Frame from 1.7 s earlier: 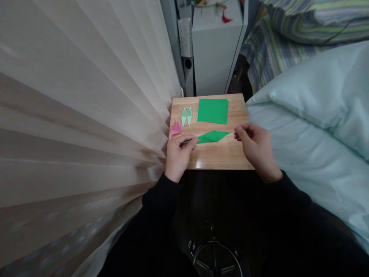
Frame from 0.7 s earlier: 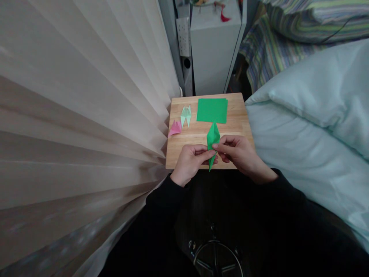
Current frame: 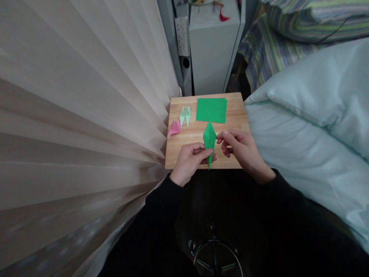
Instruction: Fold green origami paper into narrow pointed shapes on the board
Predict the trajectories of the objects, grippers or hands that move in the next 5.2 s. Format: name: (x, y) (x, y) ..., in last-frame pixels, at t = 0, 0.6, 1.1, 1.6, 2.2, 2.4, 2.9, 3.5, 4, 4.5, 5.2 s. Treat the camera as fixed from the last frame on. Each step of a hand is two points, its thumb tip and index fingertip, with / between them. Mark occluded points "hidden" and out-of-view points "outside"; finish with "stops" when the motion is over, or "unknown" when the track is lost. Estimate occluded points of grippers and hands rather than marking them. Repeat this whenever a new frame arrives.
folded green origami paper: (209, 142) (211, 146) (211, 140) (208, 152) (207, 157) (206, 159) (207, 157) (208, 153) (210, 153) (210, 154) (212, 150)
left hand: (219, 151)/(214, 153) (218, 151)/(214, 153) (206, 145)/(203, 144) (208, 143)/(202, 144) (208, 143)/(200, 148) (205, 140)/(198, 145) (202, 141)/(198, 142) (202, 140)/(197, 141) (204, 140)/(200, 137) (202, 141)/(198, 139) (209, 143)/(204, 143)
right hand: (217, 134)/(218, 143) (216, 134)/(220, 152) (216, 138)/(222, 133) (203, 151)/(206, 157) (201, 156)/(208, 162) (200, 157)/(207, 162) (201, 151)/(207, 161) (206, 147)/(206, 149) (203, 150)/(205, 151) (204, 151)/(206, 154) (207, 148)/(209, 151)

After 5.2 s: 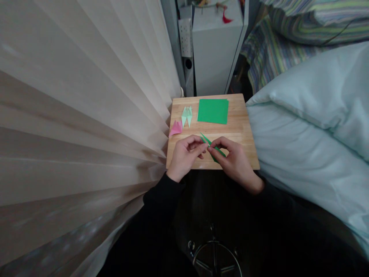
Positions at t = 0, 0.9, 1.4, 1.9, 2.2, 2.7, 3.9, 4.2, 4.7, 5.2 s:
folded green origami paper: (214, 151) (213, 147) (209, 157) (205, 157) (198, 151) (223, 138) (219, 142) (221, 141) (211, 144) (207, 147)
left hand: (211, 143)/(206, 144) (210, 142)/(206, 143) (209, 143)/(203, 149) (199, 136)/(201, 143) (188, 131)/(189, 139) (206, 141)/(201, 142) (221, 155)/(215, 156) (203, 139)/(199, 142) (206, 138)/(200, 143) (211, 142)/(204, 147)
right hand: (208, 148)/(211, 151) (207, 149)/(211, 146) (202, 152)/(203, 155) (203, 152)/(207, 158) (205, 152)/(208, 158) (209, 144)/(212, 144) (210, 145)/(215, 147) (217, 138)/(221, 141) (212, 142)/(218, 145) (208, 147)/(211, 146)

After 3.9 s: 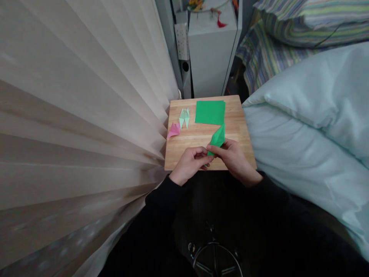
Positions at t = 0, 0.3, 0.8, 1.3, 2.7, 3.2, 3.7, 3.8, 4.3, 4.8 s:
folded green origami paper: (216, 143) (217, 142) (208, 145) (204, 148) (203, 151) (203, 150) (206, 153) stops
left hand: (218, 156)/(212, 157) (200, 141)/(197, 144) (203, 139)/(197, 145) (207, 143)/(201, 148) (209, 147)/(200, 154) (207, 146)/(199, 149) (203, 142)/(198, 149) (203, 142)/(199, 149) (200, 140)/(196, 143) (205, 145)/(203, 149)
right hand: (207, 146)/(212, 148) (214, 140)/(218, 142) (208, 144)/(214, 147) (204, 148)/(208, 147) (200, 157)/(203, 161) (200, 157)/(203, 153) (200, 153)/(206, 156) (200, 152)/(206, 156) (203, 151)/(208, 154) (201, 152)/(204, 154)

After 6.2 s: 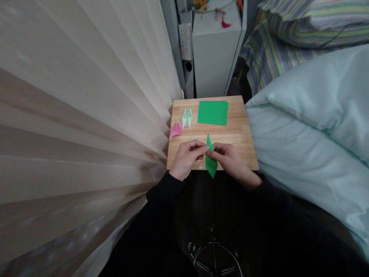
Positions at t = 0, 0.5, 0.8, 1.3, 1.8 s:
folded green origami paper: (211, 159) (205, 153) (202, 155) (202, 153) (201, 140)
left hand: (212, 147)/(207, 150) (204, 143)/(201, 146) (204, 141)/(199, 146) (205, 141)/(199, 149) (203, 141)/(201, 141)
right hand: (204, 152)/(207, 156) (197, 168)/(200, 169) (202, 155)/(203, 153) (205, 151)/(208, 157) (216, 138)/(216, 138)

